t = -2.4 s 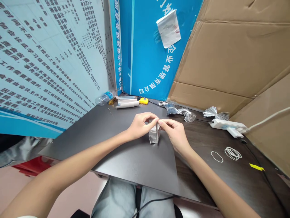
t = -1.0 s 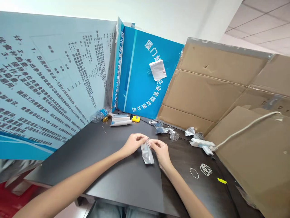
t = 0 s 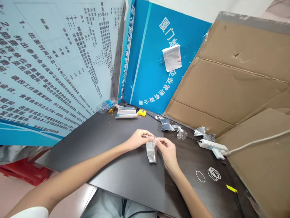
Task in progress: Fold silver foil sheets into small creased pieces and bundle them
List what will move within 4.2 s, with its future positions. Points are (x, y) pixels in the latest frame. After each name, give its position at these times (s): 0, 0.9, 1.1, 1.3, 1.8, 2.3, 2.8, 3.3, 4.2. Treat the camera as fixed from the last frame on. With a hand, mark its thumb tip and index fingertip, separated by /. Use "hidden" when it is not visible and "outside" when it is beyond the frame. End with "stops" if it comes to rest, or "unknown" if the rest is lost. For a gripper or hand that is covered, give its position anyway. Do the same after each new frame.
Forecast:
silver foil sheet: (151, 151) (151, 147) (151, 146) (151, 144) (150, 143) (148, 139) (148, 140) (146, 141) (146, 146)
left hand: (156, 139)/(155, 139) (154, 135)/(152, 136) (154, 134)/(152, 135) (153, 133)/(151, 134) (152, 132)/(151, 133) (150, 129)/(148, 130) (150, 131)/(149, 131) (146, 132)/(146, 133) (146, 142)/(149, 146)
right hand: (155, 139)/(155, 140) (153, 139)/(153, 140) (154, 139)/(153, 141) (154, 139)/(152, 143) (153, 140)/(153, 143) (151, 142)/(152, 140) (151, 143)/(153, 141) (149, 145)/(150, 143) (150, 152)/(145, 149)

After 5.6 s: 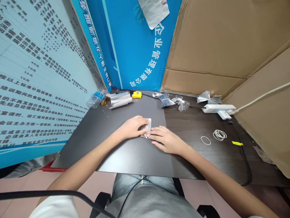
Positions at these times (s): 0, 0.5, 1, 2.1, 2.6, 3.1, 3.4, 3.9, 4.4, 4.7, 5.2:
silver foil sheet: (147, 128) (147, 128) (147, 128) (147, 129) (147, 128) (146, 129) (146, 129) (151, 127) (153, 131) (152, 132) (152, 136)
left hand: (147, 130)/(150, 125) (147, 129)/(150, 125) (147, 130)/(150, 125) (149, 136)/(151, 126) (149, 136)/(151, 125) (149, 136)/(151, 124) (148, 136)/(150, 125) (153, 136)/(150, 114) (147, 122)/(150, 120) (152, 127)/(152, 124) (151, 127)/(150, 125)
right hand: (153, 143)/(146, 138) (154, 142)/(148, 138) (153, 143)/(148, 138) (155, 138)/(150, 138) (156, 135)/(150, 133) (157, 127)/(151, 124) (155, 121)/(151, 117) (151, 121)/(151, 121) (154, 124)/(154, 120) (153, 123)/(154, 122) (152, 125)/(153, 124)

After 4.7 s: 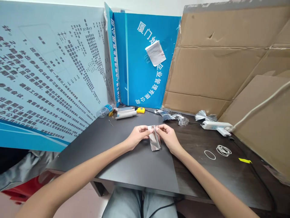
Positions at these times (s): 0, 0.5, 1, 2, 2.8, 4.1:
silver foil sheet: (155, 138) (154, 142) (153, 143) (152, 144) (151, 145) (159, 131)
left hand: (154, 130)/(154, 131) (153, 131)/(153, 132) (153, 131)/(153, 135) (153, 129)/(152, 136) (153, 132)/(152, 136) (154, 132)/(156, 123)
right hand: (155, 128)/(156, 130) (154, 130)/(155, 131) (155, 133)/(152, 133) (155, 135)/(150, 136) (152, 132)/(154, 137) (163, 123)/(164, 127)

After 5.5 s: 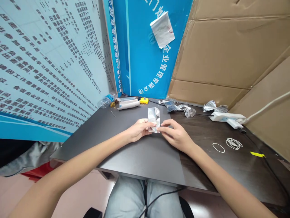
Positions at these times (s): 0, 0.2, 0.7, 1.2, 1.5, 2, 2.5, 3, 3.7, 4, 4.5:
silver foil sheet: (154, 120) (154, 120) (157, 119) (159, 118) (159, 118) (158, 117) (158, 117) (159, 117) stops
left hand: (158, 124)/(156, 125) (158, 124)/(156, 126) (159, 126)/(159, 123) (159, 129)/(158, 128) (159, 131)/(157, 130) (159, 129)/(158, 128) (159, 128)/(159, 128) (158, 130)/(158, 128) (158, 128)/(157, 126) (157, 124)/(157, 125) (160, 125)/(159, 125)
right hand: (163, 131)/(156, 131) (161, 133)/(154, 132) (159, 133)/(157, 133) (161, 131)/(158, 132) (158, 131)/(159, 130) (157, 128)/(161, 126) (158, 127)/(161, 125) (158, 127)/(161, 125) (158, 126)/(162, 124) (158, 126)/(163, 124) (159, 126)/(165, 125)

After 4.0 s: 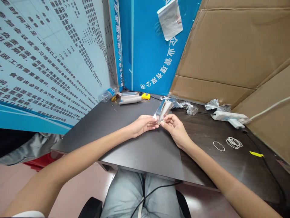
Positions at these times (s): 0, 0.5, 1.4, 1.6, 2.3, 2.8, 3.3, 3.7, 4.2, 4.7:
silver foil sheet: (163, 111) (163, 112) (154, 119) (156, 123) (159, 130) (165, 129) (164, 122) (163, 119) (167, 117) (164, 115)
left hand: (159, 120)/(159, 121) (163, 121)/(161, 122) (157, 116)/(154, 115) (159, 121)/(153, 113) (161, 120)/(161, 122) (158, 123)/(162, 108) (162, 125)/(159, 113) (160, 120)/(157, 119) (160, 124)/(163, 116) (160, 123)/(160, 116)
right hand: (160, 122)/(165, 121) (162, 123)/(167, 122) (160, 126)/(162, 122) (163, 119)/(163, 116) (162, 120)/(163, 122) (168, 118)/(166, 119) (170, 115)/(171, 118) (171, 116)/(175, 117) (176, 116)/(176, 114) (174, 115)/(175, 110)

